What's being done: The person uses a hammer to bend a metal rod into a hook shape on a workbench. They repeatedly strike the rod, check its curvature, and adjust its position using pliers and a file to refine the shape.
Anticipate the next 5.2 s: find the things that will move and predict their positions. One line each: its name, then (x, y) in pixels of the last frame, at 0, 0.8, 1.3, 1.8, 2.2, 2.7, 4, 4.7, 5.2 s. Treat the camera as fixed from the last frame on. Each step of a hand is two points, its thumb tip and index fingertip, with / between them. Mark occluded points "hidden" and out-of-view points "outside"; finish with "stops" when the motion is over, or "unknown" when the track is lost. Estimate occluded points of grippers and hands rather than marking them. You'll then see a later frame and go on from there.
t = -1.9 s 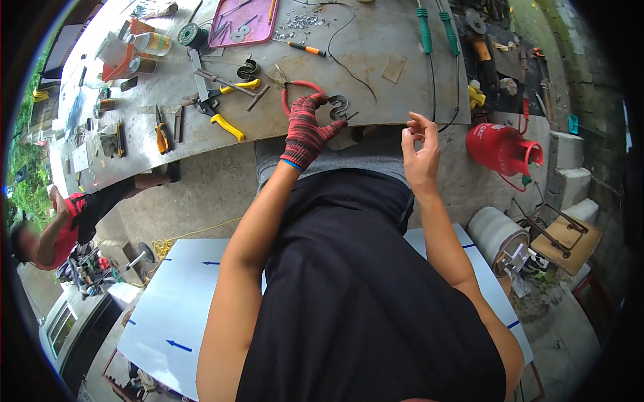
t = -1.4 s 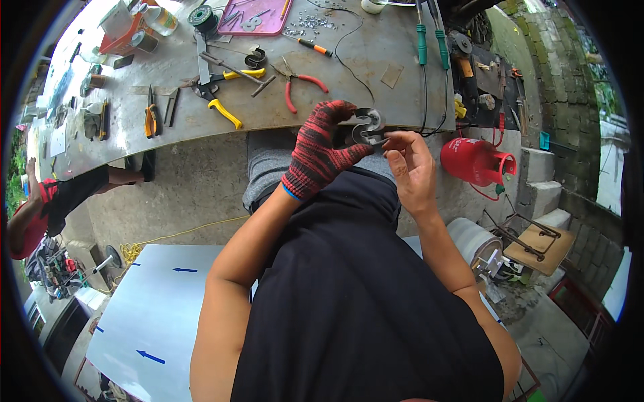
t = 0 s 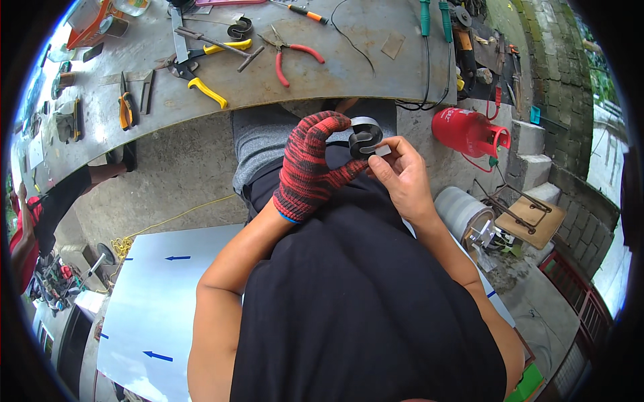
S-shaped metal piece: (365, 138) (362, 133) (363, 133) (359, 132) (349, 129) (335, 124) (243, 72) (282, 59) (293, 69)
red-handled pliers: (288, 52) (288, 52) (288, 52) (288, 52) (288, 52) (288, 52) (288, 52) (312, 128) (315, 129)
left hand: (364, 162)/(344, 119) (363, 158)/(341, 114) (357, 152)/(340, 115) (331, 131)/(342, 100) (336, 148)/(341, 102) (326, 157)/(321, 96) (242, 88)/(237, 75) (272, 77)/(268, 59) (280, 89)/(276, 67)
right hand: (370, 157)/(373, 148) (378, 146)/(364, 150) (378, 145)/(372, 144) (381, 139)/(383, 122) (371, 131)/(370, 110) (359, 124)/(355, 100) (301, 56)/(306, 48) (332, 133)/(326, 134) (327, 131)/(319, 137)

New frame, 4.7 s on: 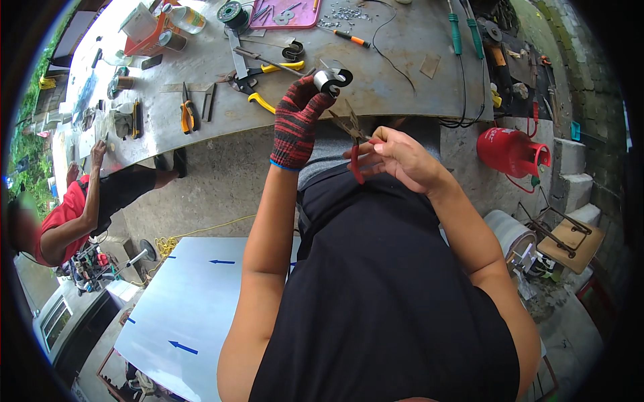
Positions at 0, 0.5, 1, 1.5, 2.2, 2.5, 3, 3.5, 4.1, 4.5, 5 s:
S-shaped metal piece: (332, 79) (342, 89) (344, 89) (385, 102) (428, 104) (369, 87) (357, 86) (359, 84) (365, 91) (378, 104) (372, 102)
red-handled pliers: (360, 141) (363, 143) (365, 142) (357, 122) (463, 138) (437, 131) (401, 127) (372, 145) (372, 147) (378, 148) (372, 143)
left hand: (324, 94)/(320, 79) (332, 106)/(328, 87) (332, 105)/(329, 87) (357, 116)/(356, 97) (431, 115)/(429, 91) (387, 88)/(373, 71) (371, 96)/(360, 79) (357, 88)/(352, 72) (345, 86)/(356, 73) (357, 107)/(369, 85) (316, 95)/(367, 76)
right hand: (377, 144)/(372, 146) (373, 143)/(366, 148) (371, 140)/(368, 150) (364, 126)/(360, 134) (463, 140)/(456, 140) (439, 137)/(431, 140) (401, 137)/(395, 139) (380, 150)/(369, 156) (384, 149)/(380, 162) (391, 154)/(385, 166) (396, 143)/(370, 152)

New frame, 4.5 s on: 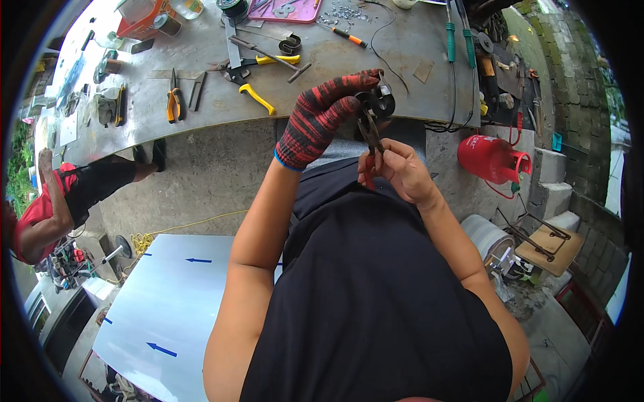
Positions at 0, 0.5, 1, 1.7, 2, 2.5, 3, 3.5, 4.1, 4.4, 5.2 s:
S-shaped metal piece: (378, 102) (370, 100) (364, 90) (364, 89) (361, 86) (361, 82) (347, 65) (342, 62) (340, 64) (297, 54) (260, 51)
red-handled pliers: (373, 146) (369, 140) (367, 129) (365, 116) (362, 112) (347, 109) (343, 93) (342, 89) (340, 100) (303, 90) (276, 86)
left hand: (359, 102)/(371, 82) (319, 87)/(368, 74) (355, 119)/(389, 124) (379, 118)/(390, 128) (381, 117)/(387, 125) (370, 107)/(361, 117) (360, 89)/(357, 102) (364, 87)/(358, 98) (362, 110)/(362, 100) (322, 92)/(329, 94) (293, 90)/(309, 92)
right hand: (386, 152)/(378, 164) (392, 142)/(364, 149) (409, 129)/(362, 128) (415, 127)/(367, 116) (416, 124)/(366, 115) (382, 130)/(405, 105) (351, 158)/(364, 123) (347, 148)/(362, 115) (340, 143)/(357, 112) (339, 134)/(346, 113) (347, 20)/(340, 19)

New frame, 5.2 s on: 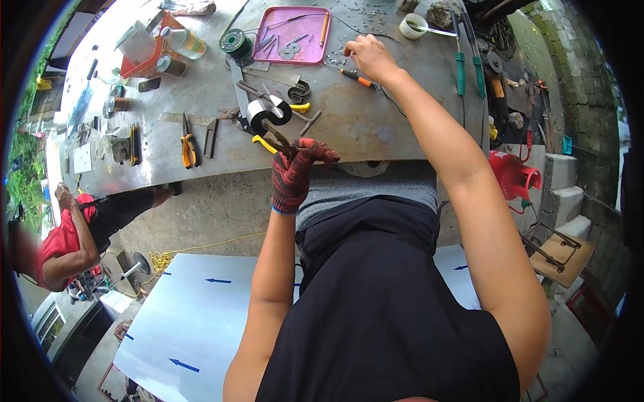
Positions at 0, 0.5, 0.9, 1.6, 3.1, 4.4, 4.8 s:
S-shaped metal piece: (269, 113) (274, 99) (299, 81) (305, 89) (363, 109) (318, 69) (256, 74)
red-handled pliers: (288, 148) (295, 132) (318, 119) (338, 134) hidden (336, 117) (290, 110)
left hand: (305, 154)/(321, 150) (313, 144)/(333, 143) (342, 120)/(345, 107) (369, 126)/(363, 103) (355, 120)/(351, 95) (366, 130)/(371, 114) (319, 115)/(337, 110)
right hand: (354, 54)/(348, 53) (352, 54)/(351, 52) (323, 109)/(318, 97) (318, 132)/(303, 130) (335, 184)/(362, 69) (366, 98)/(382, 35) (428, 41)/(429, 47)

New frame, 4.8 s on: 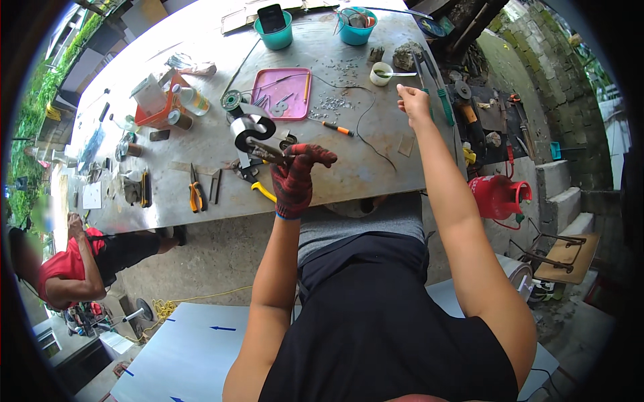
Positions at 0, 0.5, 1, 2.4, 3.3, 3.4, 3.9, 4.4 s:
S-shaped metal piece: (252, 129) (252, 122) (271, 116) (278, 111) (274, 111) (274, 111) (273, 115) (244, 127)
red-handled pliers: (279, 157) (278, 147) (293, 144) (302, 144) (300, 143) (300, 143) (300, 144) (276, 150)
thin flat metal strip: (401, 74) (402, 75) (414, 72) (320, 203) (328, 195) (329, 194) (329, 193) (454, 128)
left hand: (301, 159)/(316, 154) (300, 145)/(315, 145) (313, 141)/(323, 140) (325, 142)/(329, 131) (326, 142)/(328, 130) (325, 142)/(327, 130) (322, 143)/(330, 134) (301, 140)/(314, 135)
right hand: (396, 85)/(398, 90) (397, 72)/(398, 73) (426, 72)/(421, 70) (342, 173)/(337, 163) (343, 175)/(335, 169) (343, 175)/(335, 167) (342, 179)/(334, 175) (425, 111)/(426, 102)

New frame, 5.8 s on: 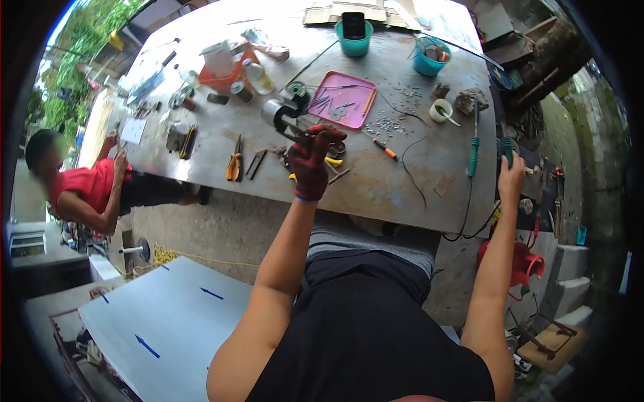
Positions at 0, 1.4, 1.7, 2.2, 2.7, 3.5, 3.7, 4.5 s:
S-shaped metal piece: (286, 114) (314, 121) stops
red-handled pliers: (307, 140) (325, 154) (326, 155) (327, 154) hidden hidden hidden hidden
large green-handled soldering iron: (505, 139) (399, 213) (399, 212) (399, 215) (395, 217) (393, 224) stops
left hand: (320, 133)/(330, 132) (347, 153)/(353, 144) (347, 153)/(353, 144) (347, 150)/(351, 143) (347, 153)/(351, 142) stops
right hand: (504, 157)/(511, 151) (448, 265)/(447, 242) (448, 263)/(446, 240) (451, 267)/(442, 248) (454, 276)/(439, 255) (455, 281)/(436, 261) (451, 284)/(436, 262) (453, 288)/(434, 264)

